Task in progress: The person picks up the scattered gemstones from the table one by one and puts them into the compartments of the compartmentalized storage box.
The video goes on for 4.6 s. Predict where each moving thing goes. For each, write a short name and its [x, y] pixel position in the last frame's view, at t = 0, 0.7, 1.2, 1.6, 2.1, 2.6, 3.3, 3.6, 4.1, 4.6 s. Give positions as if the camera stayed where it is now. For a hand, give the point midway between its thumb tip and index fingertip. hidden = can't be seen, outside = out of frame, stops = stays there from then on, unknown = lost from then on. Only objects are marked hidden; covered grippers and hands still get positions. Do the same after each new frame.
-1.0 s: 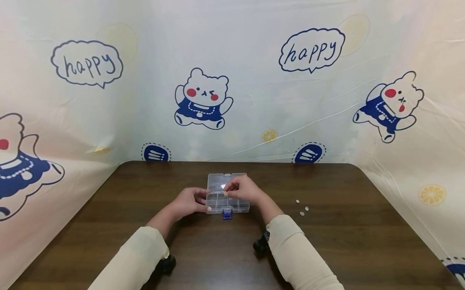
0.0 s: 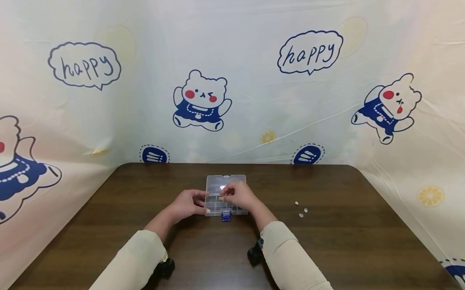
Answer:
right hand: [215, 198] [223, 195] [235, 196] [246, 196] [260, 197] [281, 200] [295, 199] [298, 201] [299, 208] [298, 211]

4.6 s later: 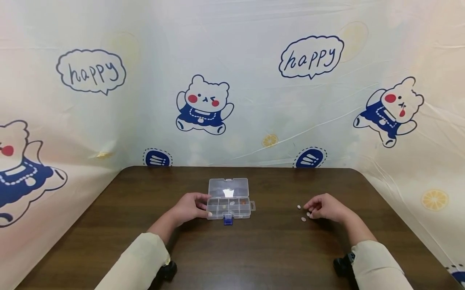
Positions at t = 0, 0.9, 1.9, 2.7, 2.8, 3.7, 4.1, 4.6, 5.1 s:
white oval gemstone: [309, 213] [308, 213] [306, 207] [295, 206] [293, 205] [272, 204] [259, 202] [247, 202] [236, 202]
right hand: [301, 214] [301, 216] [299, 209] [288, 206] [286, 207] [265, 205] [252, 205] [239, 204] [227, 203]

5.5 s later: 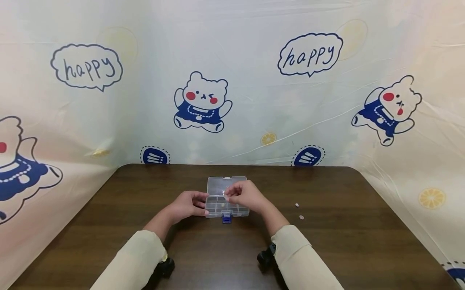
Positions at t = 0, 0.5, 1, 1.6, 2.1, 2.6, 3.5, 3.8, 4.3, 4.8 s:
white oval gemstone: [227, 197] [218, 198] [217, 199] [217, 199] [210, 201] stops
right hand: [219, 199] [209, 197] [209, 199] [210, 199] [211, 198] [226, 195] [260, 194] [266, 195] [277, 197] [285, 198]

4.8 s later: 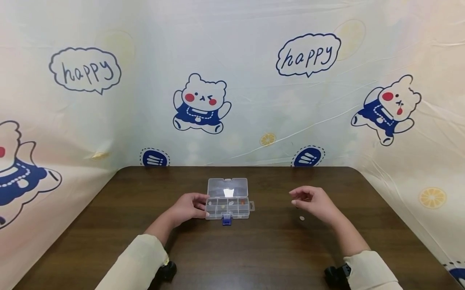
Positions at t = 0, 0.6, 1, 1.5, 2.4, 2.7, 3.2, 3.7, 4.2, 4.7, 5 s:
pale pinkish oval gemstone: [302, 218] [302, 218] [302, 218] [302, 218] [302, 218] [301, 217] [301, 218] [300, 212] [295, 208] [286, 205] [280, 204]
right hand: [285, 199] [293, 197] [295, 200] [297, 205] [294, 219] [295, 220] [294, 220] [292, 213] [287, 207] [279, 205] [272, 205]

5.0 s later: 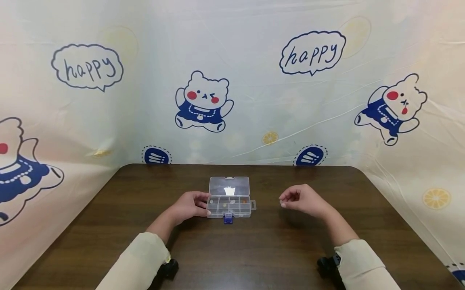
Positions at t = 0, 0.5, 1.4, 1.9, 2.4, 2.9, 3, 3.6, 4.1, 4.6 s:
pale pinkish oval gemstone: [283, 204] [273, 202] [255, 201] [246, 199] [238, 201] [230, 204] [228, 205] [225, 209] [226, 210] hidden
right hand: [274, 204] [265, 202] [247, 201] [237, 201] [230, 202] [221, 205] [220, 206] [217, 209] [217, 210] [223, 205]

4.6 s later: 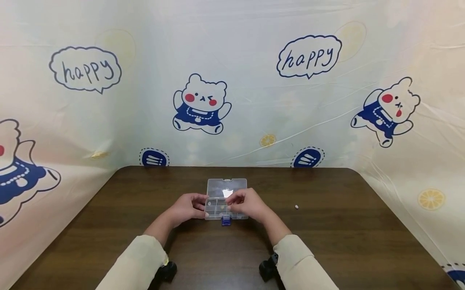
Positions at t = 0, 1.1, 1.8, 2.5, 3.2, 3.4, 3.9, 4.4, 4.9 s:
small white gemstone: [296, 207] [296, 207] [296, 207] [296, 207] [296, 207] [296, 207] [297, 207] [296, 206] [288, 200]
right hand: [221, 206] [259, 197] [278, 196] [290, 199] [290, 207] [290, 208] [290, 208] [288, 206] [281, 200]

